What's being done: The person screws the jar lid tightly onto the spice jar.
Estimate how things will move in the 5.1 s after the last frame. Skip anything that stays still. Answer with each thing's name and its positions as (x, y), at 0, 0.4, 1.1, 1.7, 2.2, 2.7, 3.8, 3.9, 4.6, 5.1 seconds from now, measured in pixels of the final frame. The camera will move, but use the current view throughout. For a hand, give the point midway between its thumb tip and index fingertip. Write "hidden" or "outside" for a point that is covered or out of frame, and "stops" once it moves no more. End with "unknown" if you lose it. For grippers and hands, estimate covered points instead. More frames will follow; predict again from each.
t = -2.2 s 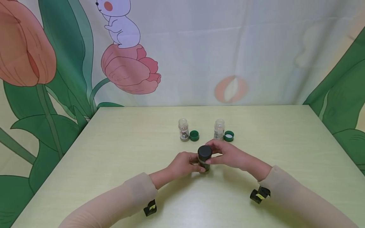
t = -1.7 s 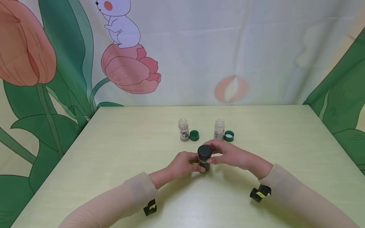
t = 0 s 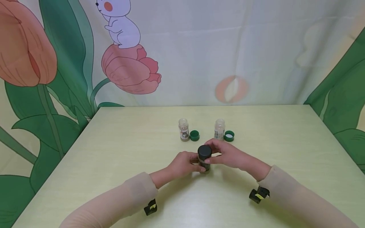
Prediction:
dark-labelled spice jar: (204, 164) (204, 164) (204, 164) (203, 164) (203, 164) (204, 163) (196, 162) (195, 161) (174, 149) (156, 138)
black jar lid: (205, 151) (204, 151) (205, 151) (204, 152) (203, 151) (203, 151) (196, 150) (194, 149) (172, 138) (153, 127)
left hand: (199, 160) (199, 160) (200, 160) (199, 160) (198, 160) (199, 160) (192, 158) (190, 157) (172, 146) (157, 137)
right hand: (197, 150) (198, 150) (198, 151) (197, 150) (196, 149) (199, 150) (206, 153) (206, 153) (216, 153) (220, 154)

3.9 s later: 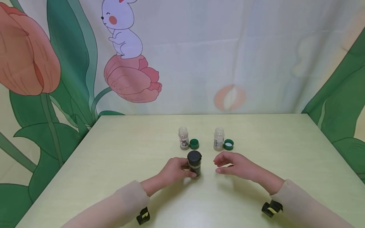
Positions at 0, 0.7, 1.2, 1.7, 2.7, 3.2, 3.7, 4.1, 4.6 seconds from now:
dark-labelled spice jar: (195, 168) (174, 156) (156, 145) (142, 139) (129, 141) stops
black jar lid: (194, 156) (172, 145) (154, 134) (139, 128) (126, 131) stops
left hand: (190, 165) (172, 153) (157, 144) (144, 138) (132, 139) (132, 139) (132, 139) (128, 143) (158, 151)
right hand: (207, 161) (216, 161) (220, 161) (221, 162) (221, 162) (221, 162) (222, 162) (224, 162) (227, 156)

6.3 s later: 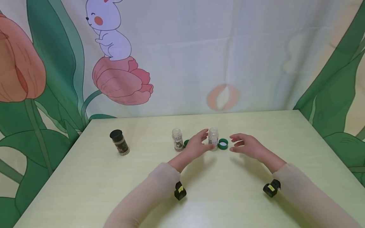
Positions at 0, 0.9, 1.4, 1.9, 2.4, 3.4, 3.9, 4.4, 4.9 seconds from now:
clear spice jar: (213, 139) (213, 139) (213, 139) (213, 139) (213, 139) (210, 144) (208, 149) (206, 155) (203, 159)
green lid with white liner: (223, 144) (223, 144) (223, 144) (223, 144) (223, 144) (230, 146) (229, 149) (228, 151) (224, 154)
left hand: (204, 134) (206, 133) (207, 135) (208, 135) (208, 135) (205, 140) (203, 147) (200, 153) (199, 157)
right hand: (220, 140) (218, 140) (215, 140) (214, 140) (215, 141) (220, 143) (219, 146) (218, 148) (214, 151)

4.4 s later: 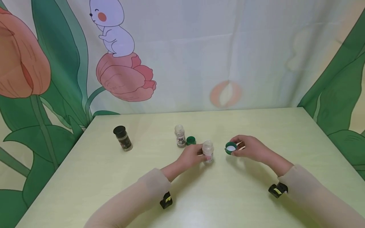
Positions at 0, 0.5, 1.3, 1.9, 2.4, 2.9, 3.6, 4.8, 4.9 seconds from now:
clear spice jar: (208, 152) (206, 156) (206, 162) (208, 164) stops
green lid with white liner: (231, 148) (227, 150) (222, 156) (219, 158) (219, 158) (220, 157) (217, 153) (207, 155) (207, 154)
left hand: (203, 149) (202, 154) (202, 159) stops
right hand: (221, 145) (217, 148) (212, 153) (210, 154) (209, 153) (209, 152) (205, 148) (198, 151) (198, 151)

